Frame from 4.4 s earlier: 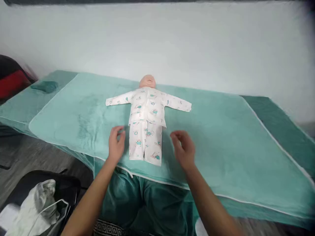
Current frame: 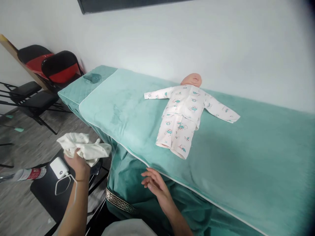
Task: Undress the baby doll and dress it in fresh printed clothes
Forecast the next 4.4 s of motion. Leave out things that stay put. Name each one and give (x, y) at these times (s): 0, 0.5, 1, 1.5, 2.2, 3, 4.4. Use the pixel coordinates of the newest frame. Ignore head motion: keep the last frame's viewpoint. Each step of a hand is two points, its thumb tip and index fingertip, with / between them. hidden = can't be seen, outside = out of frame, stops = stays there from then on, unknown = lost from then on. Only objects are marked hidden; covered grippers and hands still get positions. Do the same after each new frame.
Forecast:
cream baby shirt with olive print: (85, 147) (148, 134) (256, 137) (255, 134) stops
left hand: (81, 146)/(73, 144) (145, 146)/(145, 134) (146, 133)/(149, 130) (183, 85)/(187, 79) (186, 87)/(194, 83) (188, 93)/(192, 92) (193, 94)/(192, 92)
right hand: (149, 182)/(147, 169) (145, 146)/(154, 130) (245, 141)/(264, 139) (209, 84)/(210, 79) (194, 86)/(194, 84) (200, 92)/(193, 91) (197, 92)/(196, 92)

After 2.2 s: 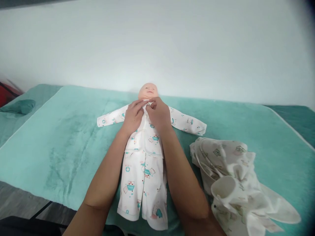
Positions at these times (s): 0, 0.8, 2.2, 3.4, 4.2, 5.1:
white baby shirt with teal print: (146, 128) (146, 129) (147, 128) (147, 127) (156, 136) (171, 131)
left hand: (141, 109)/(149, 102) (143, 118)/(148, 115) (149, 119)/(148, 117) (147, 135)/(144, 133) (136, 116)/(131, 118) (125, 119)/(121, 113)
right hand: (149, 107)/(149, 103) (156, 115)/(148, 114) (152, 119)/(151, 117) (149, 132)/(149, 130) (153, 118)/(156, 109) (175, 121)/(180, 114)

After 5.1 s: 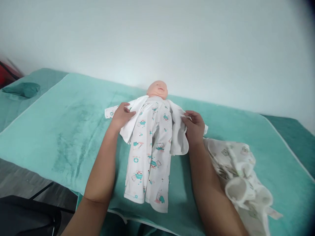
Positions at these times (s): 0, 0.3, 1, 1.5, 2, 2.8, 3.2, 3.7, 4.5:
baby doll: (154, 123) (154, 123) (154, 123) (153, 123) (153, 125) (161, 124) (156, 126) (155, 124) (153, 121)
white baby shirt with teal print: (177, 128) (183, 129) (177, 136) (184, 119) (183, 121) (137, 123) (132, 126) (179, 137) (180, 134)
left hand: (134, 113)/(130, 106) (113, 111)/(117, 103) (130, 105)/(133, 99) (128, 103)/(129, 102) (128, 104)/(129, 103) (125, 106)/(123, 95) (125, 109)/(129, 104) (131, 112)/(136, 103) (179, 113)/(179, 113)
right hand: (182, 119)/(188, 114) (193, 121)/(197, 118) (175, 112)/(170, 105) (150, 105)/(143, 100) (134, 108)/(135, 109) (152, 100)/(151, 98) (148, 102)/(143, 101) (183, 122)/(179, 111) (187, 115)/(184, 108)

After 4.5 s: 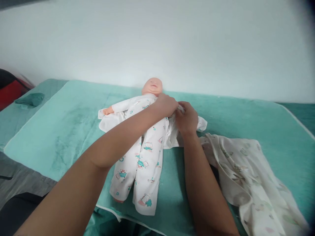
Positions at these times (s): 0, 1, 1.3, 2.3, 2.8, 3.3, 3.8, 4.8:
baby doll: (147, 119) (137, 122) (130, 123) stops
white baby pants with teal print: (142, 154) (142, 154) (132, 148) (134, 158) (134, 162) (134, 165) (135, 172) (136, 171)
left hand: (169, 109)/(170, 109) (158, 111)/(161, 108) (130, 107)/(128, 101) (127, 127)/(126, 128) (127, 138)/(125, 140) (126, 153)/(122, 143) (120, 157)/(119, 158) (129, 198)/(121, 162)
right hand: (178, 110)/(176, 104) (191, 105)/(191, 101) (146, 116)/(146, 108) (145, 124)/(148, 120) (134, 135)/(146, 136) (138, 164)/(146, 148) (142, 160)/(147, 161) (132, 193)/(145, 168)

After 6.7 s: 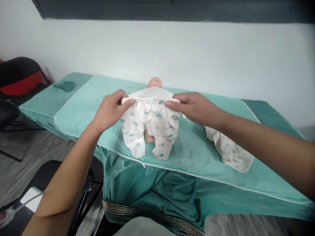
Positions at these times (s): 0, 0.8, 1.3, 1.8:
baby doll: (155, 93) (155, 93) (155, 98) (130, 84)
white baby pants with teal print: (150, 121) (135, 127) (137, 134) (137, 134)
left hand: (135, 100)/(127, 106) (137, 112)/(132, 111) (156, 100)/(156, 103) (127, 85)/(129, 90)
right hand: (163, 103)/(175, 112) (144, 105)/(145, 107) (159, 87)/(161, 90) (136, 74)/(138, 77)

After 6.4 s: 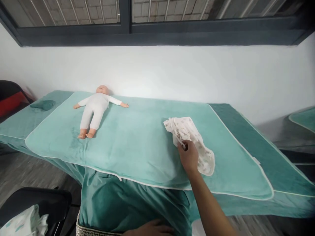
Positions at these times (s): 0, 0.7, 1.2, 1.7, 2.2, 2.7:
cream baby shirt with olive print: (192, 141) (189, 125) (219, 84) (139, 97) (123, 144) (122, 143)
cream baby pants with olive print: hidden hidden (192, 129) (175, 149) (198, 155) (187, 153)
right hand: (179, 143)/(181, 143) (201, 107)/(206, 106) (244, 43)/(248, 41) (154, 55)/(149, 56) (178, 141)/(178, 136) (169, 144)/(167, 137)

